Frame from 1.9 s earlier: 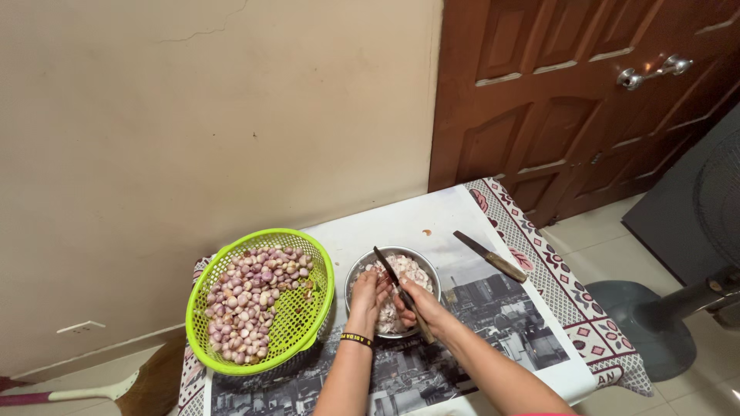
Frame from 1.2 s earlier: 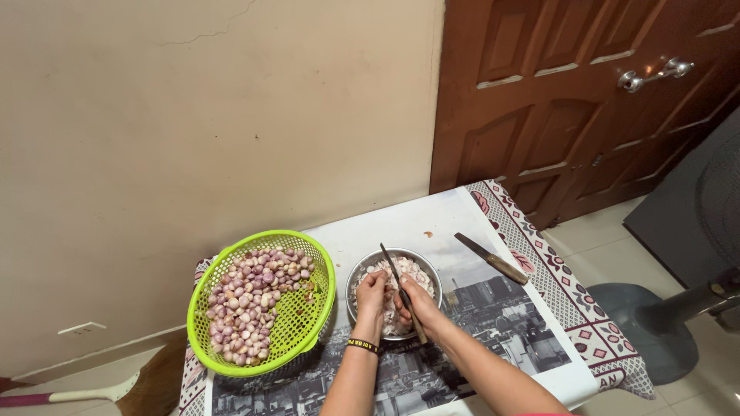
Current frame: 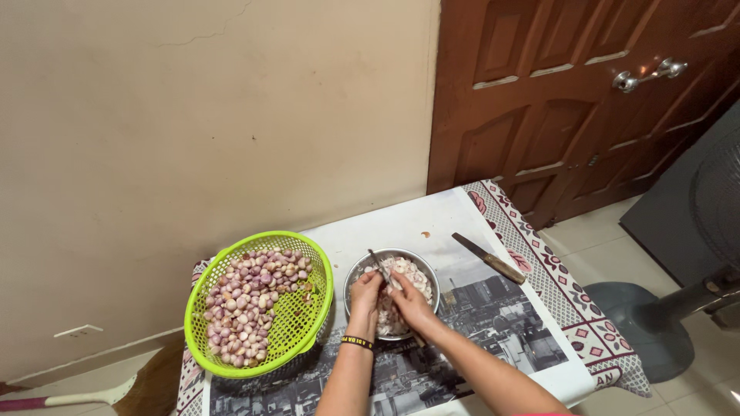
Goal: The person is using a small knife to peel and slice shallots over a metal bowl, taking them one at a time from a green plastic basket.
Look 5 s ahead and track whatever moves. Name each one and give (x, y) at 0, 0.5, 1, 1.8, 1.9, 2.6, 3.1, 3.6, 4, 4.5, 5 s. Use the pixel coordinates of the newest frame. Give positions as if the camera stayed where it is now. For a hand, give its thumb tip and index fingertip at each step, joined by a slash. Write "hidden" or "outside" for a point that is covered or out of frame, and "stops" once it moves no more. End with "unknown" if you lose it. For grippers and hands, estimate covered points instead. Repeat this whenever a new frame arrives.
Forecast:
handful of purple shallots: hidden hidden hidden hidden hidden hidden hidden (259, 306) (263, 315) (281, 299) (342, 281)
left hand: (382, 272)/(383, 271) (381, 275)/(383, 272) (384, 275)/(386, 273) (381, 274)/(382, 271) (383, 274)/(385, 271) (382, 271)/(385, 271) (383, 285)/(383, 288) (275, 317)/(273, 310) (274, 328)/(268, 317) (288, 294)/(290, 287) (344, 267)/(349, 263)
right hand: (392, 292)/(391, 274) (391, 291)/(395, 273) (392, 284)/(396, 269) (391, 287)/(395, 271) (391, 280)/(394, 267) (391, 281)/(390, 272) (396, 282)/(392, 280) (406, 285)/(402, 274) (406, 284)/(401, 277) (403, 285)/(395, 281) (398, 286)/(391, 274)

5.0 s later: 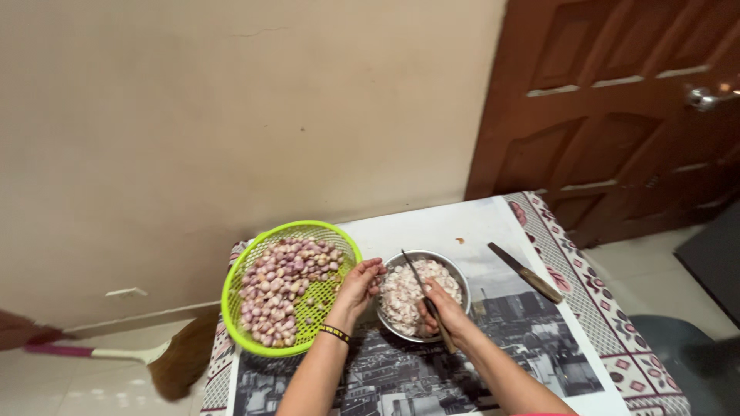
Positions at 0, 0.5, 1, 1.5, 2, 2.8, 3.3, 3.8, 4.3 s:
handful of purple shallots: (372, 280) (409, 280) (409, 285) (408, 284) (409, 284) (404, 285) stops
left hand: (375, 266)/(380, 263) (411, 271)/(414, 272) (414, 278)/(417, 277) (412, 277)/(413, 276) (414, 278)/(415, 277) (410, 278)/(412, 277) (408, 277)/(412, 275) (407, 280)/(410, 275) (404, 274)/(414, 280)

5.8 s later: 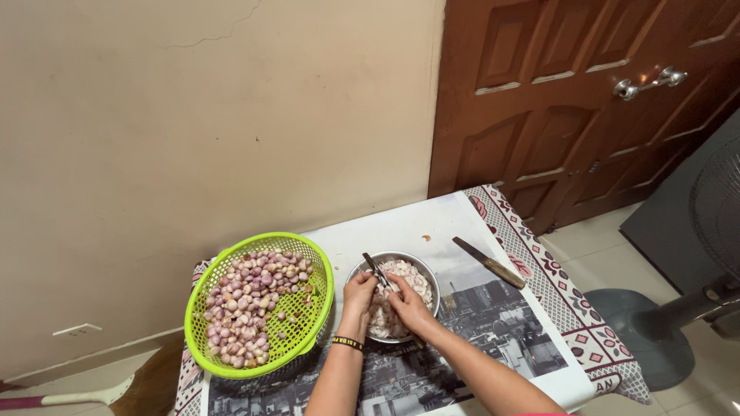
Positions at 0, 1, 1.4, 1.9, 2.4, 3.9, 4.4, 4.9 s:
right hand: (389, 296)/(386, 278) (388, 291)/(390, 277) (389, 294)/(388, 278) (386, 292)/(384, 275) (393, 282)/(388, 278) (399, 282)/(388, 283) (394, 291)/(388, 274) (390, 287)/(389, 273)

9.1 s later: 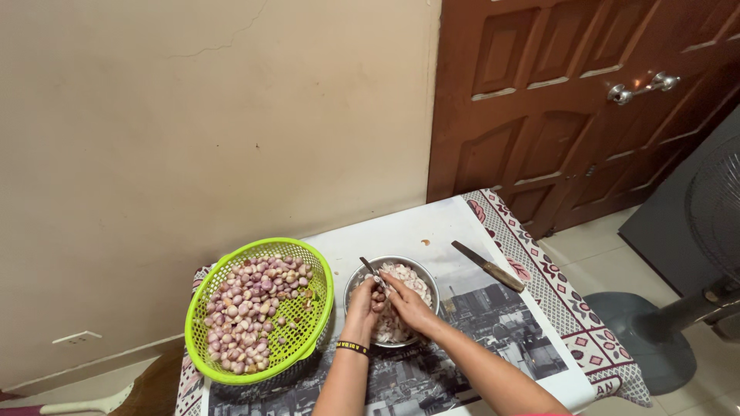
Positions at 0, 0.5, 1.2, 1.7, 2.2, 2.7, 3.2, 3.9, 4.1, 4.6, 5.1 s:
small knife with dark blade and wooden handle: (388, 291) (388, 291) (388, 289) (384, 291) (395, 291) (396, 287) (406, 294) (400, 292) (392, 297) (389, 292) (386, 293)
left hand: (372, 277)/(377, 284) (373, 279)/(377, 285) (375, 279)/(378, 283) (377, 278)/(381, 281) (377, 274)/(382, 275) (381, 270)/(389, 272) (379, 286)/(379, 275) (382, 279)/(381, 277) (378, 279)/(379, 274) (376, 278)/(376, 275) (372, 274)/(379, 269)
right hand: (388, 293)/(380, 272) (388, 293)/(382, 273) (390, 292)/(382, 273) (388, 293)/(380, 273) (396, 277)/(398, 298) (395, 275)/(384, 267) (405, 282)/(402, 291) (402, 282)/(393, 287) (391, 292)/(386, 275) (388, 292)/(385, 271) (387, 297)/(383, 276)

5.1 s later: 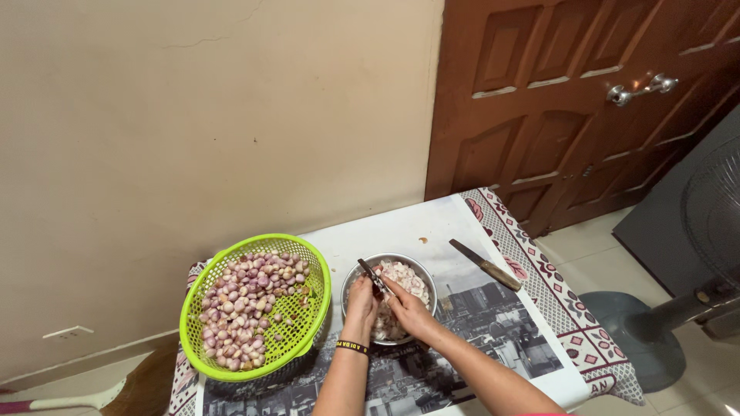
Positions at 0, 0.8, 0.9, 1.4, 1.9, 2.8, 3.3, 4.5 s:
small knife with dark blade and wooden handle: (386, 292) (384, 292) (384, 291) (385, 291) (385, 286) (384, 283) (387, 292) (403, 294)
left hand: (371, 273)/(379, 268) (370, 274)/(379, 267) (371, 274)/(379, 267) (371, 272)/(380, 267) (373, 273)/(379, 278) (372, 274)/(379, 275) (372, 274)/(379, 277) (380, 299)/(376, 287)
right hand: (387, 296)/(383, 275) (389, 298)/(382, 278) (386, 293)/(380, 273) (389, 293)/(382, 273) (387, 289)/(382, 268) (386, 287)/(379, 268) (391, 289)/(380, 272) (402, 281)/(397, 294)

